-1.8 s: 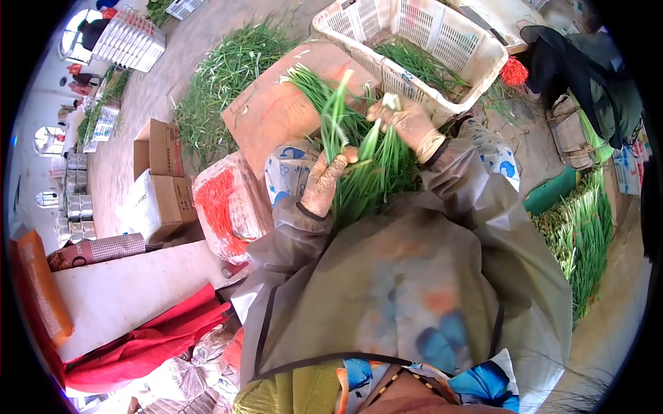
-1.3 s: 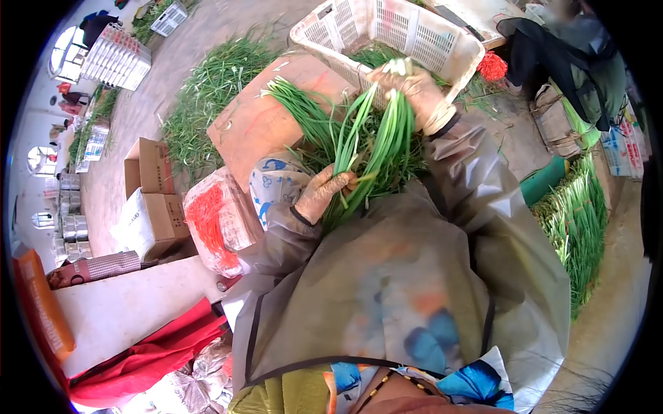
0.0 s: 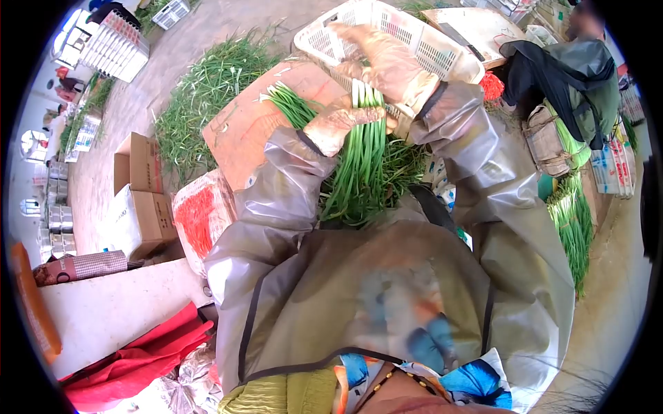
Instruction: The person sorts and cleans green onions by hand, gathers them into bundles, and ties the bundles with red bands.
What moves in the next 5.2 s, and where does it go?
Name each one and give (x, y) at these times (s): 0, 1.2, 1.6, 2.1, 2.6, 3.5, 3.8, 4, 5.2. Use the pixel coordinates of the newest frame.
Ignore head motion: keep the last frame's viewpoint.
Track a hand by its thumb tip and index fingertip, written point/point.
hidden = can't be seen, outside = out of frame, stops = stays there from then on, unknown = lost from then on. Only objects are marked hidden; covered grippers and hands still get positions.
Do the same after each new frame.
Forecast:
white plastic basket: (399, 43) (399, 43) (399, 43) (383, 69) (389, 72) stops
bunch of green onions: (363, 145) (281, 100) (260, 115) (244, 123) (269, 177) (235, 202) (212, 197) (282, 128) (291, 111)
left hand: (378, 112)/(386, 109) (211, 91)/(215, 82) (180, 117)/(184, 108) (166, 125)/(171, 117) (184, 173)/(194, 171) (143, 212)/(145, 215) (127, 192)/(129, 193) (267, 110)/(266, 99) (279, 97)/(264, 93)
right hand: (340, 56)/(343, 29) (346, 139)/(354, 129) (390, 138)/(390, 131) (424, 94)/(423, 86) (359, 127)/(345, 117) (410, 151)/(414, 150) (416, 134)/(421, 133) (311, 110)/(308, 81) (419, 83)/(419, 80)

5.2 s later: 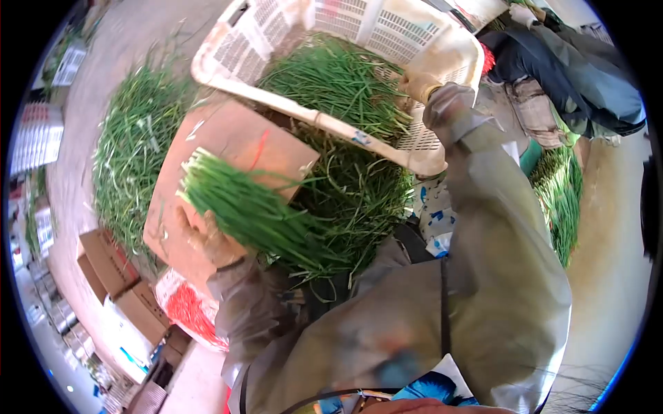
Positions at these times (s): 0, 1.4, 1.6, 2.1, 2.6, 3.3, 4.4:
large bunch of green onions: (342, 88) (340, 82) (346, 82) (459, 79) (454, 336) (342, 336) (286, 347)
left hand: (207, 215)/(185, 209) (268, 188)/(264, 174) (273, 192)/(269, 175) (308, 236)/(294, 209) (439, 399)/outside (345, 405)/(372, 355) (328, 409)/(330, 361)
right hand: (398, 90)/(396, 81) (399, 99)/(400, 90) (408, 100)/(409, 91) (513, 143)/(509, 138) (509, 353)/(493, 342) (388, 372)/(366, 352) (443, 252)/(433, 233)

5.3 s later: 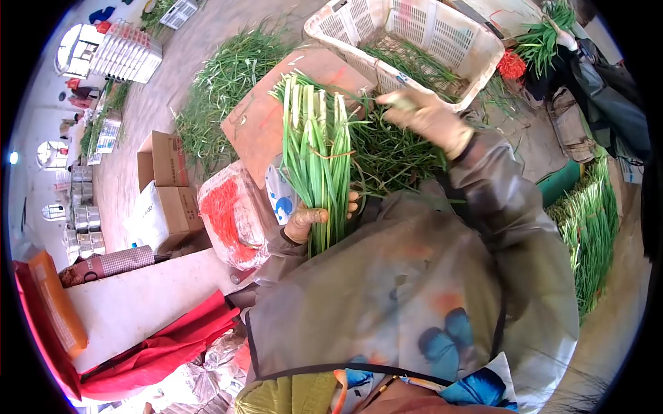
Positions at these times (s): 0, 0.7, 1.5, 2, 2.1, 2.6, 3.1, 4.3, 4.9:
large bunch of green onions: (319, 166) (338, 162) (341, 167) (316, 174) (316, 174) (327, 173) (312, 178) (351, 139) (329, 142)
small bunch of green onions: (404, 108) (384, 128) (386, 131) (415, 103) (405, 111) (423, 133) (383, 221) (363, 124) (372, 126)
left hand: (328, 215)/(345, 187) (345, 220)/(356, 195) (334, 219)/(361, 201) (318, 233)/(340, 207) (319, 228)/(339, 206) (335, 233)/(346, 213) (316, 214)/(337, 195) (364, 172)/(376, 160) (343, 182)/(354, 162)
right hand: (386, 119)/(386, 103) (364, 137)/(364, 131) (373, 142)/(373, 130) (409, 102)/(412, 91) (384, 115)/(384, 114) (398, 98)/(402, 98) (373, 239)/(369, 230) (364, 91)/(357, 96) (363, 122)/(362, 101)

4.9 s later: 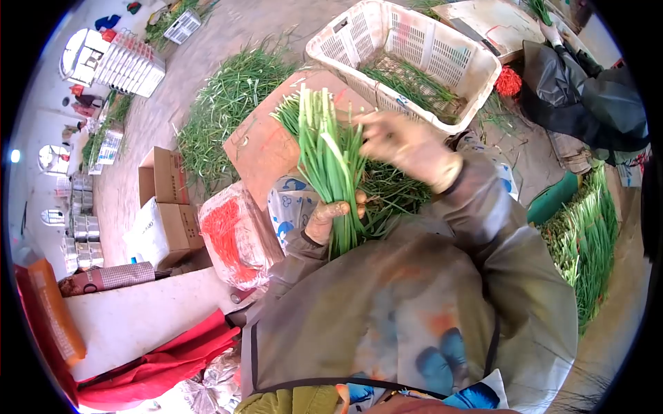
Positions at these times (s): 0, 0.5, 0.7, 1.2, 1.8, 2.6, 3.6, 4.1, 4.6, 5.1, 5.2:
large bunch of green onions: (333, 168) (350, 167) (326, 172) (286, 175) (309, 177) (332, 163) (320, 187) (315, 186) (330, 178) (306, 191) (296, 190)
small bunch of green onions: (374, 152) (381, 154) (383, 159) (444, 138) (406, 176) (395, 174) (385, 176) (393, 178) (389, 182) (445, 152) (448, 150)
left hand: (346, 207)/(356, 187) (358, 222)/(375, 190) (346, 221)/(356, 177) (308, 217)/(309, 174) (316, 215)/(339, 184) (338, 178)/(351, 168) (300, 184)/(336, 173) (299, 181)/(331, 174) (333, 190)/(346, 180) (314, 219)/(322, 190) (303, 220)/(315, 196)
right hand: (366, 150)/(365, 129) (391, 126)/(382, 132) (386, 119)/(378, 123) (426, 87)/(425, 86) (367, 135)/(367, 138) (363, 142)/(362, 145) (357, 162)/(361, 162) (356, 157)/(361, 162) (356, 162)/(353, 165) (450, 87)/(444, 83) (453, 84)/(451, 82)

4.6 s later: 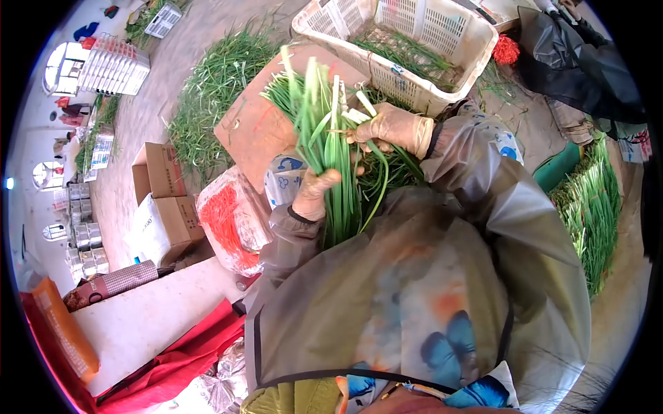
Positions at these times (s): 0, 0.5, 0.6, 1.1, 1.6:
large bunch of green onions: (327, 153) (303, 169) (292, 169) (306, 156) (292, 156)
small bunch of green onions: (392, 153) (451, 120) (453, 117) (394, 134) (425, 114)
left hand: (331, 166)/(344, 154) (313, 199)/(320, 166) (301, 201)/(312, 174) (329, 179)/(323, 162) (298, 172)/(307, 149)
right hand: (354, 134)/(351, 137) (452, 50)/(444, 47) (455, 47)/(453, 45) (350, 79)/(350, 82) (408, 67)/(395, 64)

